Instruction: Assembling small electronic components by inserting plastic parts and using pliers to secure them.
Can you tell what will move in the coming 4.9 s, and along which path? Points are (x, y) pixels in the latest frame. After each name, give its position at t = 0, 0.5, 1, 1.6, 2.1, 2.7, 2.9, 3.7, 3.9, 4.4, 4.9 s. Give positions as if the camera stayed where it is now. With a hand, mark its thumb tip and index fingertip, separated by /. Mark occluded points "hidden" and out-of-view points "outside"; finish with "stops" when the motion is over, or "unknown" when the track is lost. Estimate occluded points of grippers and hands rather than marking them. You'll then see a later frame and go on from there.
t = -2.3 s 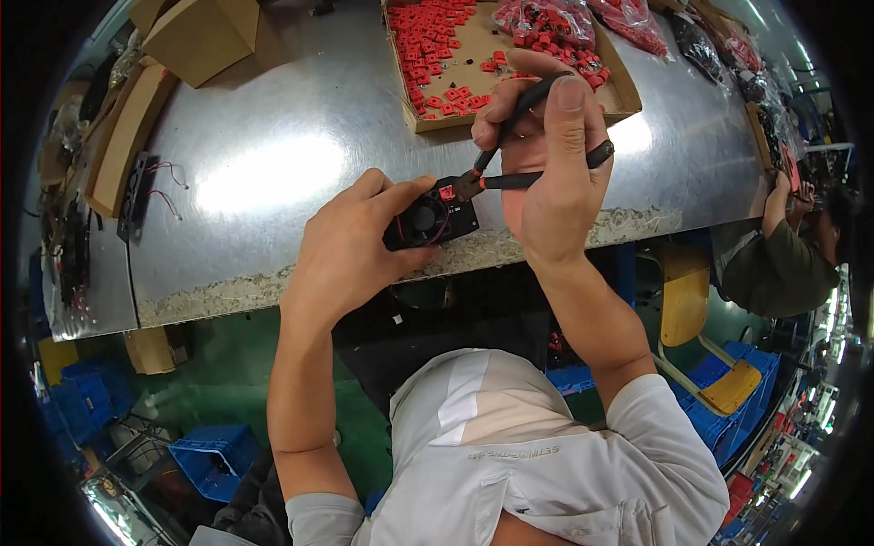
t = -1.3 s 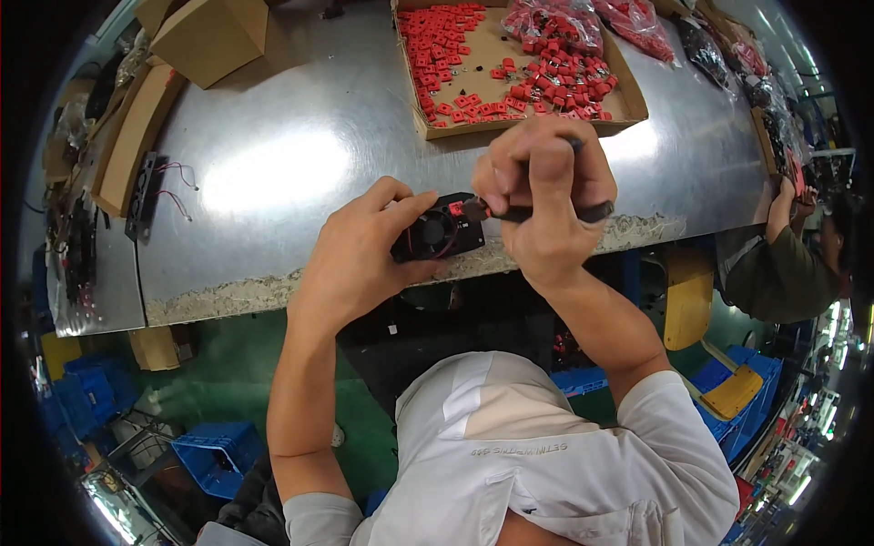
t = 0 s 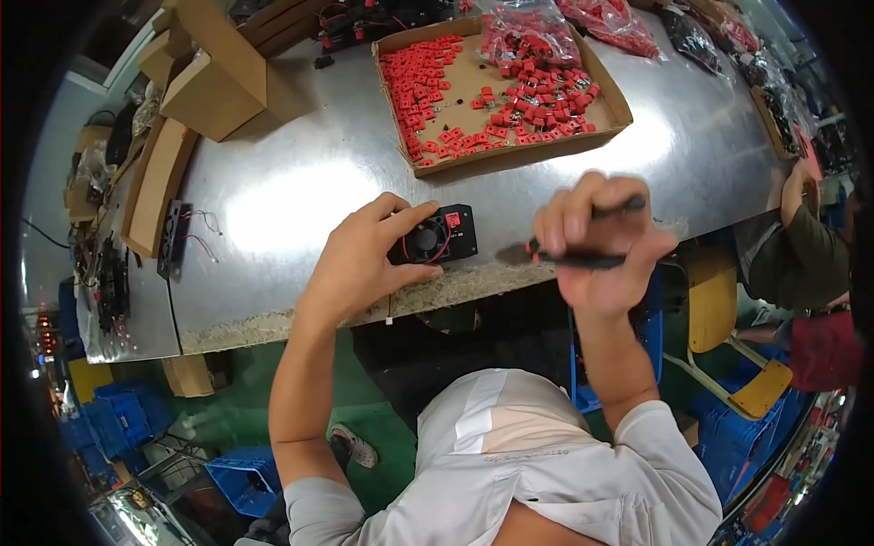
black-handled pliers: (563, 251) (498, 188) (473, 190) (465, 190) (464, 161) (469, 183) (557, 187) (497, 192) (494, 199) (522, 221) (514, 223)
black panel with fans: (433, 236) (452, 238) (456, 239) (453, 237) (464, 254) (431, 246) (441, 243) (456, 239) (453, 238) (445, 236) (446, 235)
right hand: (690, 244)/(598, 192) (582, 113)/(487, 108) (506, 106)/(455, 110) (459, 105)/(432, 122) (418, 128)/(423, 142) (467, 274)/(416, 220) (605, 153)/(539, 126) (512, 131)/(483, 113) (512, 128)/(481, 121) (559, 213)/(524, 162) (544, 205)/(515, 163)

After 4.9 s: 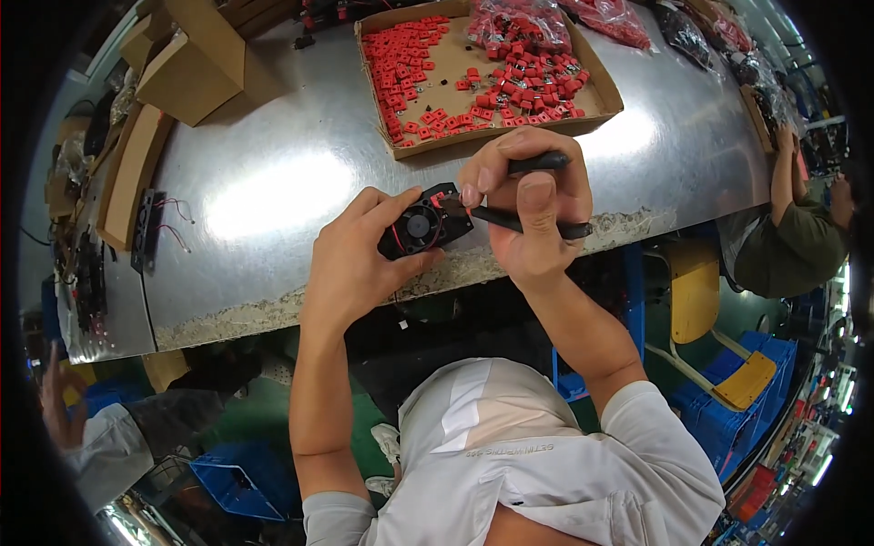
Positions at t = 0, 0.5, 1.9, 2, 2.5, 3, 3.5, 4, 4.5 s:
black-handled pliers: (503, 207) (472, 153) (559, 182) stops
black panel with fans: (425, 224) (426, 223) (708, 132) (708, 132) (708, 132) hidden hidden hidden hidden
black panel with fans: (146, 231) (146, 231) (146, 231) (146, 231) (155, 218) (284, 205) (360, 196) (359, 191) (386, 213)
red plastic terminal socket: hidden hidden hidden hidden hidden hidden (474, 187) (510, 197) (507, 139)
left hand: (430, 258)/(415, 194) (425, 257)/(415, 195) (319, 222)/(292, 178) (245, 212)/(221, 181) (160, 236)/(142, 221) (291, 222)/(283, 193) (417, 276)/(413, 229) (331, 219)/(318, 146) (367, 235)/(377, 203)
right hand: (537, 188)/(504, 144) (530, 91)/(464, 64) (702, 176)/(696, 163) (688, 191)/(689, 176) (520, 134)/(515, 120) (442, 77)/(435, 61) (484, 193)/(475, 162) (517, 211)/(504, 178) (491, 140)/(494, 124)

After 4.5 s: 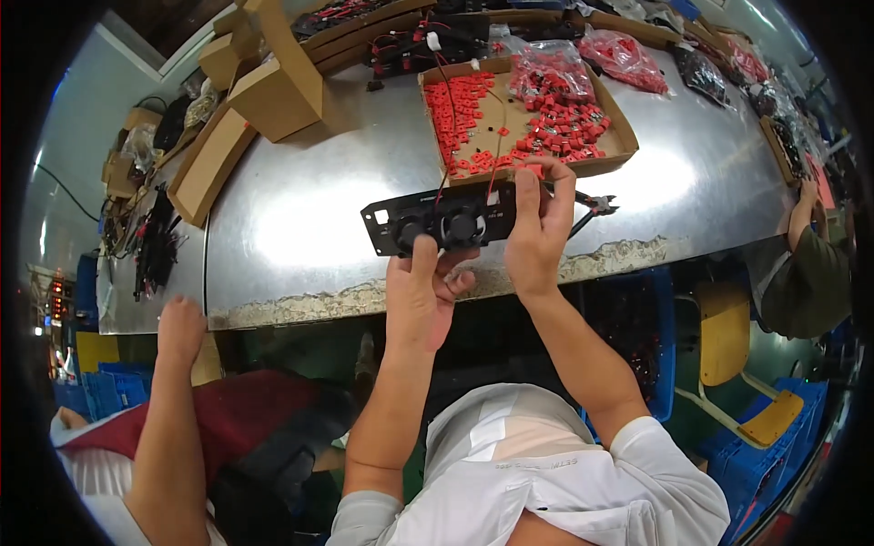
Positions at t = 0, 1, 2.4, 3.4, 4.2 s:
black panel with fans: (441, 221) (492, 260) (449, 245) (460, 267) (460, 256)
red plastic terminal socket: (533, 171) (503, 166) (514, 229) (481, 246) (476, 237)
left hand: (424, 237)/(433, 219) (481, 288)/(480, 238) (473, 265)/(441, 213) (474, 307)/(451, 234) (459, 283)/(461, 230)
right hand: (520, 171)/(524, 160) (488, 171)/(492, 166) (514, 239)/(511, 215) (477, 262)/(478, 231) (487, 239)/(482, 225)

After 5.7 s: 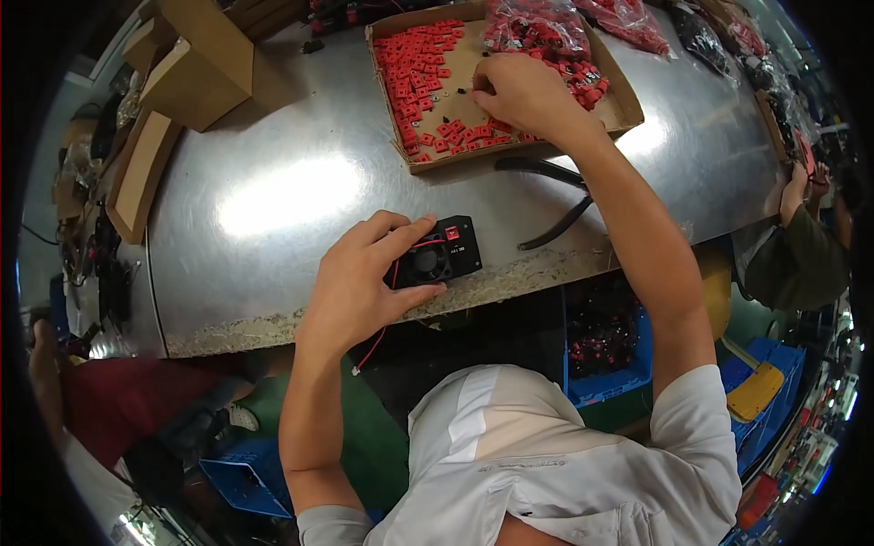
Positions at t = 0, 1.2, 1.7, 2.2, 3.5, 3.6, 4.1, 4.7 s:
black-handled pliers: (563, 194) (563, 194) (563, 194) (571, 191) (502, 202) (502, 205) (496, 202) (516, 211)
right hand: (474, 93)/(484, 83) (463, 242)/(457, 220) (525, 260)/(529, 163) (702, 169)/(554, 142) (611, 137)/(458, 166) (618, 143)/(461, 167) (613, 143)/(455, 162) (657, 185)/(503, 141)

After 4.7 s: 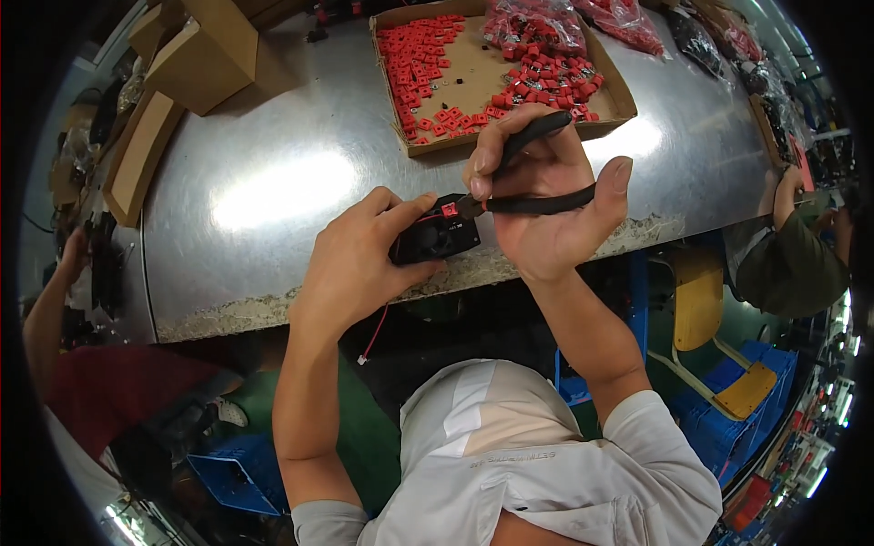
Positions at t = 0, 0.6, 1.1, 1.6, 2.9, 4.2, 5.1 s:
black-handled pliers: (513, 188) (505, 200) (506, 189) (480, 240) (493, 175) (486, 177) (484, 174)
left hand: (428, 269)/(426, 201) (432, 269)/(427, 203) (433, 269)/(426, 200) (406, 253)/(444, 198) (443, 265)/(431, 200) (443, 265)/(433, 201) unknown
right hand: (650, 164)/(503, 119) (620, 171)/(473, 132) (625, 161)/(482, 140) (529, 271)/(439, 284) (628, 124)/(462, 108) (600, 117)/(459, 106) (599, 113)/(458, 101)

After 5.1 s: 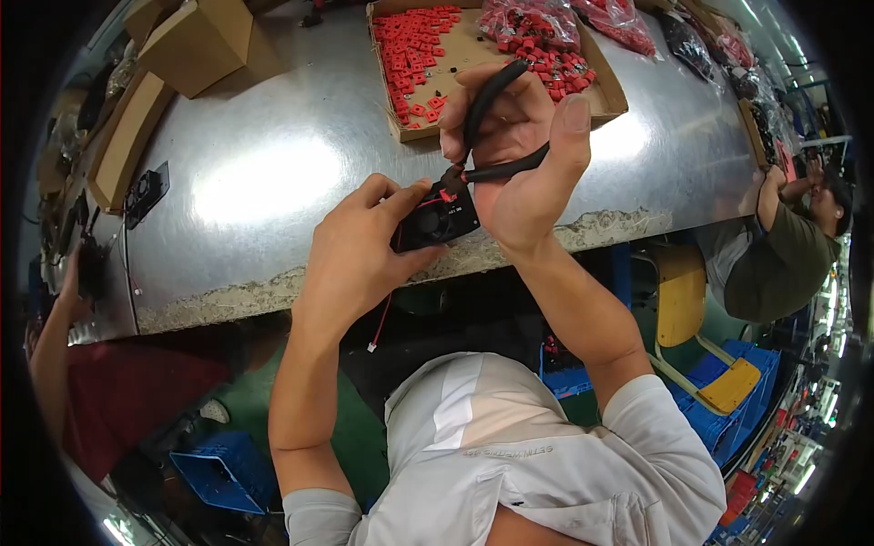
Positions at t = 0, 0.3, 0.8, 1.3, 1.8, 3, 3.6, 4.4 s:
black-handled pliers: (483, 153) (474, 153) (471, 171) (514, 142) (507, 149) (518, 183) (464, 122) (558, 160)
black panel with fans: (433, 217) (433, 217) (399, 205) (436, 214) hidden (435, 206) (432, 210) (439, 225)
right hand: (601, 98)/(457, 83) (581, 89)/(450, 104) (547, 121)/(433, 213) (648, 100)/(489, 67) (641, 106)/(481, 75) (670, 211)/(518, 121) (567, 83)/(442, 87) (511, 219)/(507, 172)

